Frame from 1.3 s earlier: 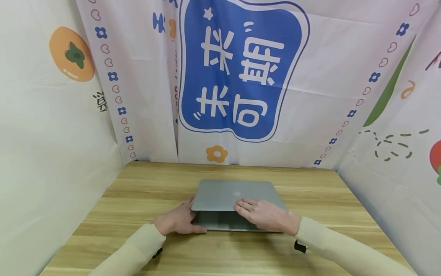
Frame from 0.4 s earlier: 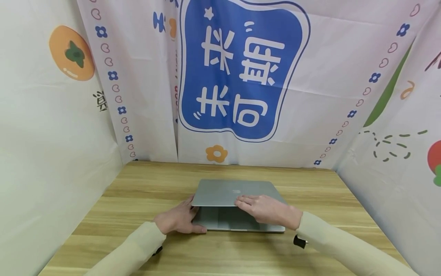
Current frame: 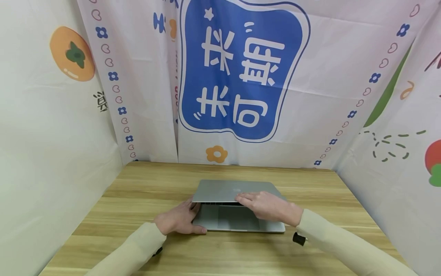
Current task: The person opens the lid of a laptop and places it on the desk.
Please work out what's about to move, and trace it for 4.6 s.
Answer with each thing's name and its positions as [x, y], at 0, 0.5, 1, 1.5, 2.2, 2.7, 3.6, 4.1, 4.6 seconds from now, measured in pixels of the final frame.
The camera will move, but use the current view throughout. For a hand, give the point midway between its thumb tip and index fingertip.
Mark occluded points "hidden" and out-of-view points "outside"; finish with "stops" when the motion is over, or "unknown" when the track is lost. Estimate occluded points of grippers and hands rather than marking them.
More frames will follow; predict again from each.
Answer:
silver laptop: [238, 202] [238, 202] [238, 202] [238, 202] [238, 200] [238, 198] [238, 195] stops
right hand: [237, 200] [237, 197] [237, 195] [237, 188] [234, 176] [233, 170] [237, 164] [238, 161] [238, 157]

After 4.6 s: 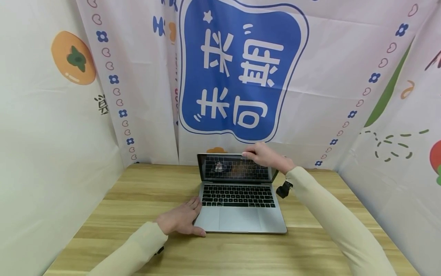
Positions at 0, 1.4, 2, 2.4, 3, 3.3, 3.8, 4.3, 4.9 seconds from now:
right hand: [239, 158] [244, 147] [246, 145] [251, 144] [257, 142] [258, 141] stops

